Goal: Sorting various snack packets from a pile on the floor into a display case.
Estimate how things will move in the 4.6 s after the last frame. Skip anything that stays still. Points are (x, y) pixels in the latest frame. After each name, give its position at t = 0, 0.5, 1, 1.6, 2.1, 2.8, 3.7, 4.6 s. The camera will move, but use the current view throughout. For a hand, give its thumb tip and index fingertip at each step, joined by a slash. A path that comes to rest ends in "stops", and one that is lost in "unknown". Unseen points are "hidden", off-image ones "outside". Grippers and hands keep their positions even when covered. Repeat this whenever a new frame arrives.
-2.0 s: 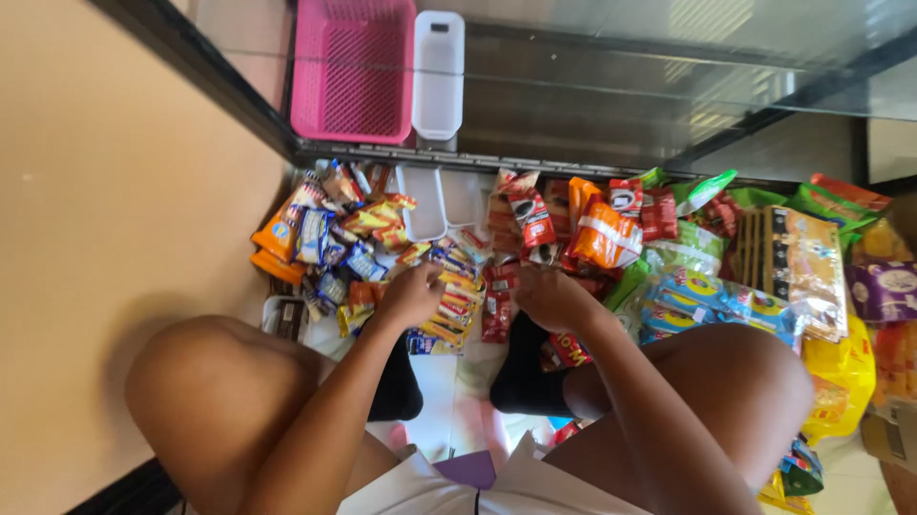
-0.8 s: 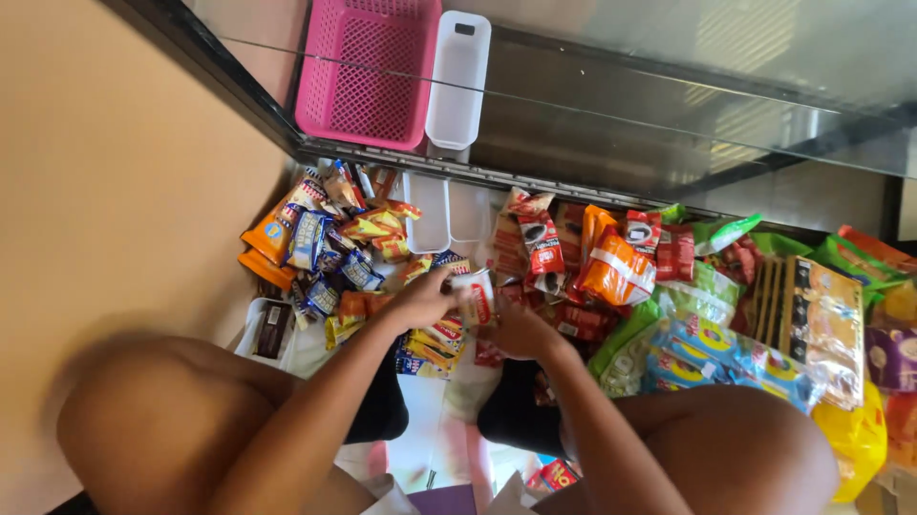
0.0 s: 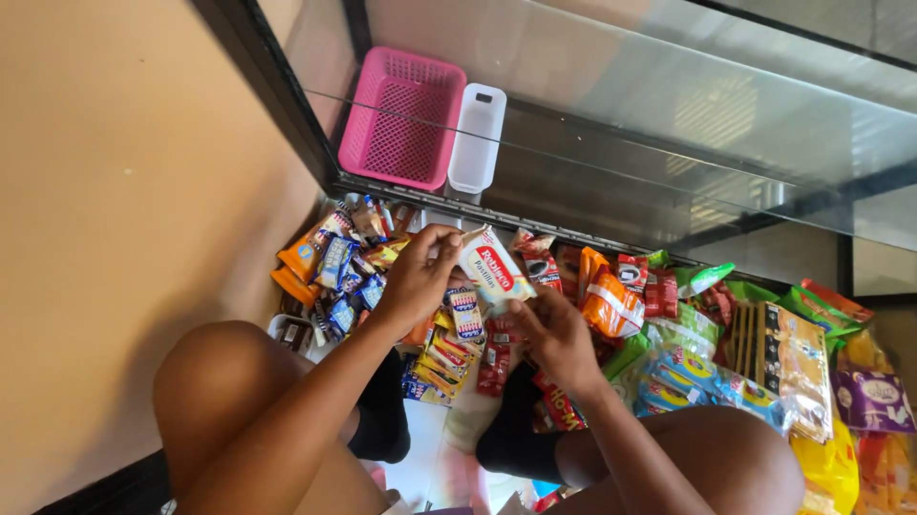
white Rebisco cracker packet: (494, 272) (479, 282) (465, 288) (455, 283) (482, 216) (485, 134) (493, 103) (484, 115)
left hand: (459, 241)/(463, 243) (460, 253)/(469, 247) (452, 262)/(449, 254) (452, 270)/(452, 245) (483, 227)/(475, 225) (481, 138)/(476, 127) (471, 127)/(478, 89) (475, 119)/(474, 86)
right hand: (513, 306)/(511, 300) (497, 335)/(489, 320) (481, 322)/(486, 310) (456, 329)/(455, 304) (485, 239)/(490, 237) (490, 142)/(500, 139) (496, 103)/(509, 99) (476, 119)/(491, 92)

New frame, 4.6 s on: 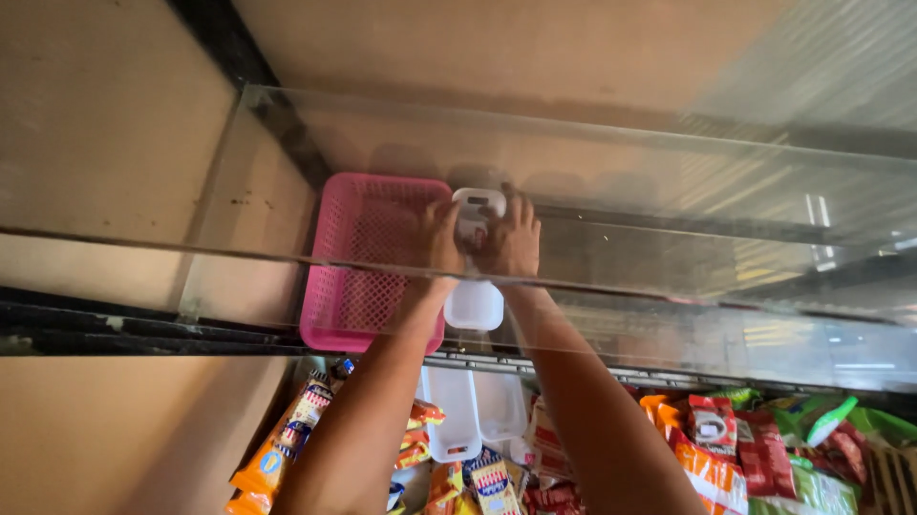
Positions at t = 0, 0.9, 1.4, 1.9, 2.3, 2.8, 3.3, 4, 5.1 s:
white Rebisco cracker packet: (477, 229) (476, 214) (480, 207) (481, 203) (476, 241) (466, 256) stops
tan striped SkyFlakes cracker packet: (494, 488) (494, 488) (494, 488) (494, 488) (494, 488) (494, 488) (490, 493) outside outside
left hand: (466, 236)/(459, 199) (469, 238)/(455, 195) (467, 242)/(459, 199) (470, 240)/(459, 192) (473, 252)/(465, 210) (529, 433)/(521, 428) outside/(465, 494) outside outside
right hand: (467, 240)/(482, 205) (482, 210)/(493, 200) (485, 200)/(494, 179) (491, 210)/(505, 171) (498, 249)/(522, 218) (524, 452)/(525, 441) outside/(520, 504) outside outside

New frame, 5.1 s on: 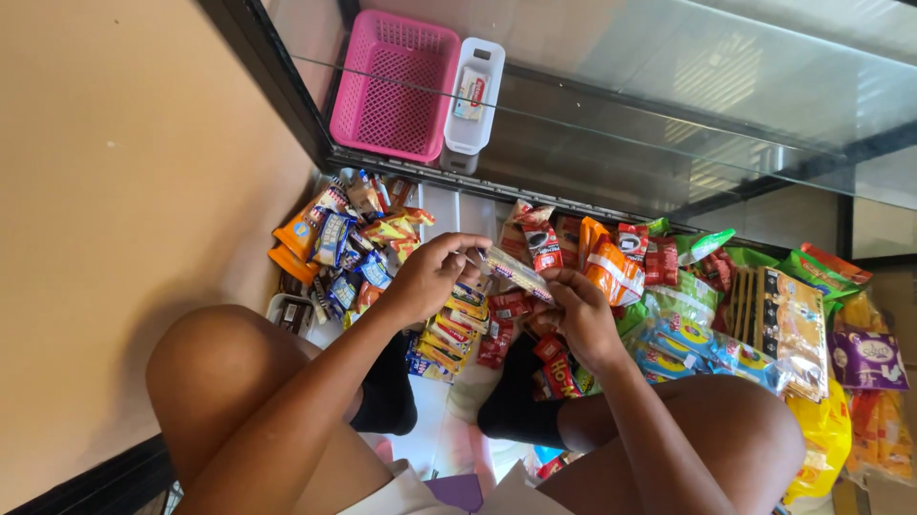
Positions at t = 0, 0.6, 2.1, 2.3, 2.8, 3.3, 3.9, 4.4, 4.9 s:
tan striped SkyFlakes cracker packet: (516, 273) (496, 281) (500, 298) (510, 298) (516, 288) (504, 284) (512, 289) (513, 284) (513, 281)
left hand: (466, 256)/(485, 247) (468, 245)/(462, 253) (469, 261)/(459, 262) (476, 266)/(467, 271) (493, 290)/(484, 271) (481, 279)/(465, 266) (481, 274)/(472, 280) (484, 278)/(477, 260) (471, 299)/(484, 274)
right hand: (555, 282)/(543, 278) (527, 297)/(526, 322) (542, 301)/(535, 284) (556, 279)/(545, 284) (556, 282)/(547, 284) (552, 273)/(544, 280) (558, 270)/(553, 281) (559, 273)/(557, 279) (568, 280)/(558, 276)

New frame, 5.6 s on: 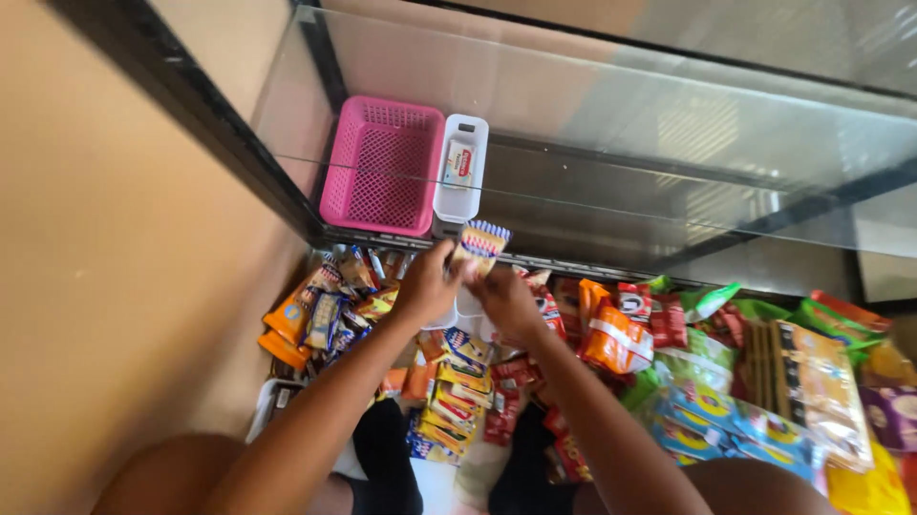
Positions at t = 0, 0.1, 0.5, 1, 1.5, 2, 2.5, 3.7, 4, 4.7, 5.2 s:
white Rebisco cracker packet: (458, 162) (458, 162) (458, 162) (458, 162) (465, 152) (472, 141) (480, 129) hidden hidden hidden hidden
tan striped SkyFlakes cracker packet: (480, 248) (470, 219) (479, 165) (479, 161) (477, 170) (472, 176) (470, 165) (463, 135) (465, 131) (477, 132) (477, 132)
left hand: (474, 264)/(460, 258) (467, 233)/(451, 233) (450, 176)/(456, 161) (463, 166)/(452, 131) (458, 147)/(449, 137) (462, 156)/(448, 149) (474, 116)/(471, 121) (441, 160)/(443, 130) (446, 153)/(442, 130) (458, 169)/(446, 141) (453, 349)/(448, 340)
right hand: (469, 283)/(475, 285) (465, 247)/(474, 239) (485, 172)/(493, 169) (485, 170)/(491, 163) (486, 179)/(492, 164) (483, 180)/(483, 171) (480, 176)/(484, 164) (468, 136)/(478, 110) (469, 139)/(478, 105) (486, 148)/(503, 115) (487, 358)/(487, 343)

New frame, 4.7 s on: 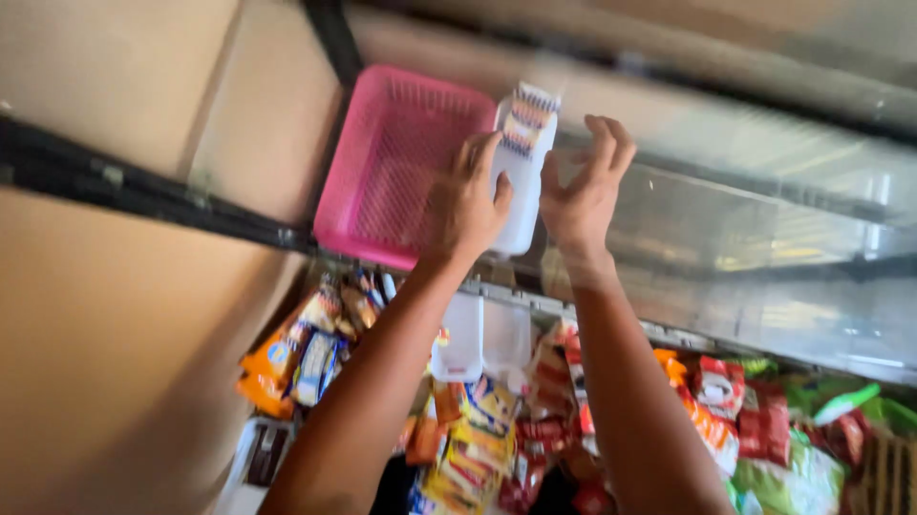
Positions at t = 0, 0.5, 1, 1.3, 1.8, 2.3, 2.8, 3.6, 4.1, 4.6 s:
blue SkyFlakes cracker packet: (489, 405) (489, 405) (473, 416) outside outside outside outside outside (537, 435) (536, 220)
left hand: (507, 183)/(494, 140) (473, 419)/(469, 406) (485, 426)/(469, 434) outside/(537, 487) outside/(480, 492) outside (481, 496)/(476, 476) outside (516, 453)/(500, 416) (515, 232)/(507, 213)
right hand: (553, 157)/(589, 114) (516, 416)/(518, 397) (495, 470)/(504, 473) outside outside outside/(604, 495) outside outside/(590, 510) (546, 470)/(549, 422) (547, 237)/(559, 227)

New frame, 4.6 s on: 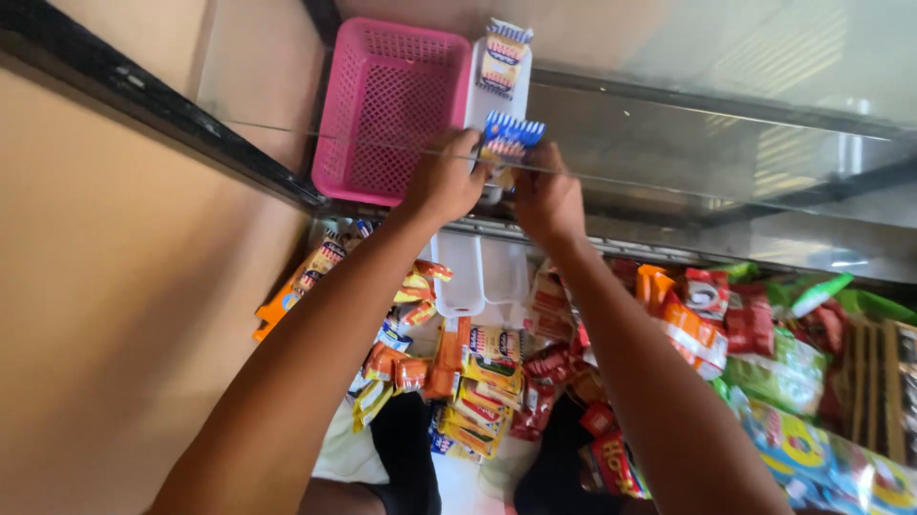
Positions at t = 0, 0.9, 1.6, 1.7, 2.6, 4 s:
blue SkyFlakes cracker packet: (506, 147) (511, 55) (511, 62) (510, 60) (498, 61) (498, 61)
left hand: (489, 163)/(480, 147) (495, 92)/(486, 41) (489, 91)/(490, 46) (486, 88)/(490, 43) (494, 130)/(482, 139) (424, 342)/(413, 327)
right hand: (519, 165)/(529, 154) (509, 73)/(533, 29) (515, 65)/(536, 42) (514, 66)/(533, 39) (534, 182)/(542, 165) (427, 341)/(423, 316)

